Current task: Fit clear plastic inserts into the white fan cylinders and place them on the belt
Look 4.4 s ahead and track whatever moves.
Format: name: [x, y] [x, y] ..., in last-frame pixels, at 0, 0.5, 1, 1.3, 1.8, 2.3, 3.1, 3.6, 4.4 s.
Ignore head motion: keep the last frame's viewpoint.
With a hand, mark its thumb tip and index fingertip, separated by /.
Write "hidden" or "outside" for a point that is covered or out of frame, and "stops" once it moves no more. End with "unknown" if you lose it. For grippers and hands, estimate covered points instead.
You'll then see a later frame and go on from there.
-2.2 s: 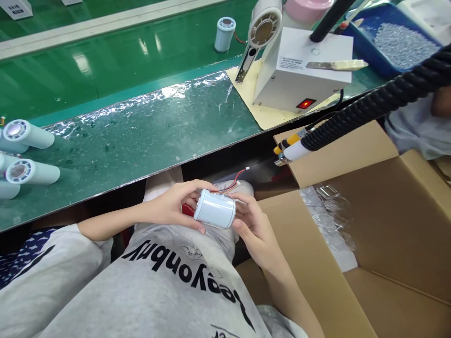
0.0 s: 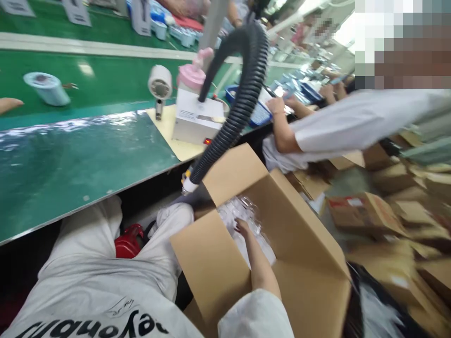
white fan cylinder: hidden outside outside [78, 255] [109, 234] [109, 236] [147, 212] [179, 198] [149, 241]
clear plastic insert: hidden hidden [147, 243] [126, 212] [121, 236] [118, 238] [152, 221] [183, 207] [159, 246]

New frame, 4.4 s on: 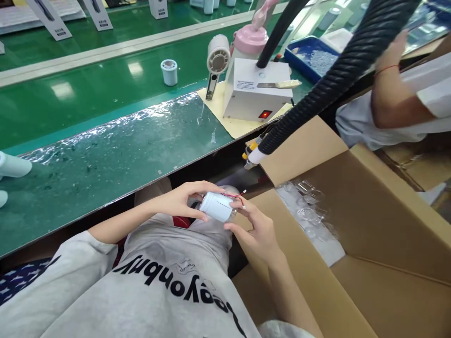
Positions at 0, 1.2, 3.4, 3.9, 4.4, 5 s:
white fan cylinder: [216, 207] [213, 216] [134, 92] [176, 69] stops
white fan cylinder: [13, 165] [13, 165] [13, 165] [12, 174] [128, 174] [181, 194]
clear plastic insert: [228, 211] [217, 221] hidden hidden hidden hidden
clear plastic insert: hidden hidden hidden hidden [239, 197] [193, 196]
left hand: [210, 224]/[227, 193] [194, 235]/[215, 203] [136, 94]/[125, 83] [28, 159]/[1, 173] [120, 153]/[137, 168] [188, 208]/[190, 184]
right hand: [222, 223]/[227, 205] [220, 200]/[210, 209] unknown

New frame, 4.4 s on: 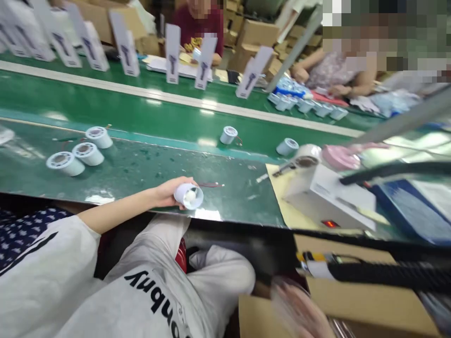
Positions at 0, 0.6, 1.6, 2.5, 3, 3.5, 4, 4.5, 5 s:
white fan cylinder: [188, 195] [220, 245] [225, 262] [226, 268] [226, 270] [263, 263] [281, 271] [257, 297] [249, 300]
clear plastic insert: [288, 300] [230, 255] [235, 271] [236, 277] [237, 280] [262, 275] [275, 280] [264, 310] [261, 317]
left hand: [196, 179]/[195, 194] [221, 264]/[230, 240] [215, 280]/[245, 256] [212, 285]/[242, 259] [209, 288]/[242, 259] [268, 270]/[272, 247] [282, 274]/[282, 254] [238, 306]/[270, 290] [235, 315]/[270, 295]
right hand: [256, 291]/[256, 266] [232, 255]/[228, 261] [227, 281]/[236, 261] [238, 279]/[237, 262] [241, 289]/[238, 265] [276, 276]/[259, 262] [291, 283]/[272, 268] [283, 301]/[255, 290] [275, 323]/[253, 285]

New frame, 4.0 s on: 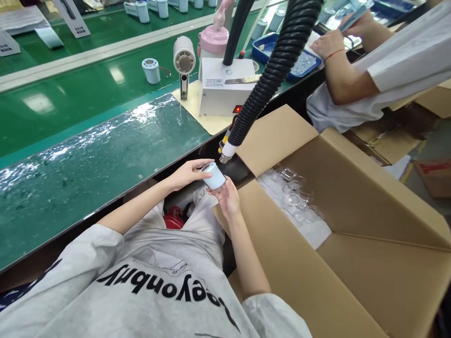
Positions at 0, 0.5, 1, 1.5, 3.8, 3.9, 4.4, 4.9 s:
white fan cylinder: [213, 176] [198, 208] [190, 215] [188, 215] [108, 92] stops
white fan cylinder: hidden hidden hidden hidden [121, 217] [137, 224] [160, 212] [162, 203]
clear plastic insert: [218, 184] [209, 210] [202, 218] [198, 218] hidden hidden hidden hidden
clear plastic insert: hidden hidden hidden hidden [181, 219] [167, 207] [182, 203] [173, 203]
left hand: [214, 177]/[216, 163] [191, 225]/[207, 195] [184, 234]/[200, 200] [179, 235]/[197, 195] [113, 200]/[130, 209] [137, 201]/[152, 210] [168, 193]/[170, 205] [169, 210]/[170, 196]
right hand: [226, 177]/[218, 178] [213, 195]/[206, 203] [207, 214]/[197, 202] [198, 228]/[192, 202] [178, 220]/[162, 206] [174, 214]/[156, 203] [184, 209]/[170, 197] [175, 207]/[176, 211]

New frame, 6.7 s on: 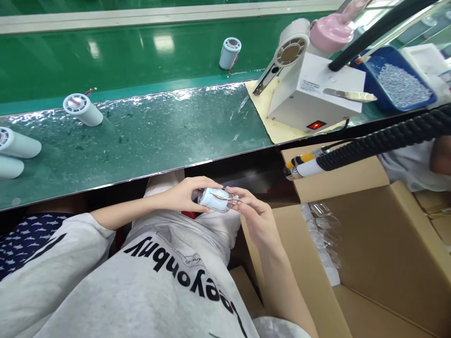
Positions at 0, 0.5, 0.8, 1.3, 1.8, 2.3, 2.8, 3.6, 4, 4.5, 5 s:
white fan cylinder: [214, 199] [215, 202] [224, 193] [269, 181] [246, 203] [239, 211] [240, 214] [263, 186] [261, 182] [232, 214] [201, 235]
clear plastic insert: [228, 202] [228, 207] [237, 200] [273, 191] [257, 212] [253, 219] [255, 220] [267, 196] [265, 192] [245, 224] [219, 247]
left hand: [212, 216]/[224, 191] [210, 221]/[229, 186] [221, 209]/[233, 177] [278, 187]/[275, 173] [235, 219]/[258, 193] [228, 231]/[256, 202] [224, 232]/[257, 205] [270, 193]/[272, 174] [261, 192]/[268, 171] [218, 233]/[247, 197] [186, 256]/[216, 218]
right hand: [232, 207]/[230, 211] [220, 218]/[224, 200] [227, 212]/[235, 193] [264, 194]/[274, 187] [246, 221]/[257, 206] [246, 232]/[253, 207] [256, 228]/[252, 207] [280, 187]/[262, 187] [277, 188]/[264, 184] [236, 237]/[244, 211] [206, 261]/[215, 233]

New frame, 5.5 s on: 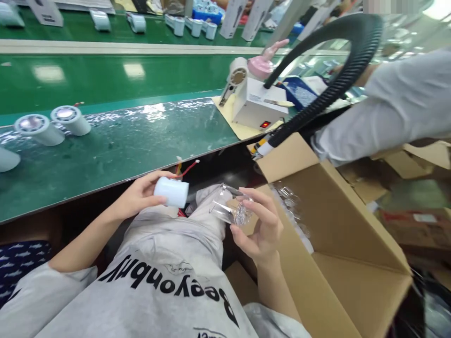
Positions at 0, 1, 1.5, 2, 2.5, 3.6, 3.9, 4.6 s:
white fan cylinder: [171, 192] [216, 198] [197, 190] hidden hidden [200, 185] [199, 189] [202, 190]
clear plastic insert: hidden hidden hidden hidden [233, 189] [211, 187] [210, 191] [213, 190]
left hand: [172, 201]/[177, 179] [234, 190]/[226, 199] [203, 179]/[203, 187] unknown
right hand: [232, 221]/[240, 205] outside [288, 195]/[287, 196] [272, 177]/[272, 179] [234, 196]/[229, 184] [205, 197]/[204, 186] [206, 204]/[206, 186] [213, 193]/[210, 184]

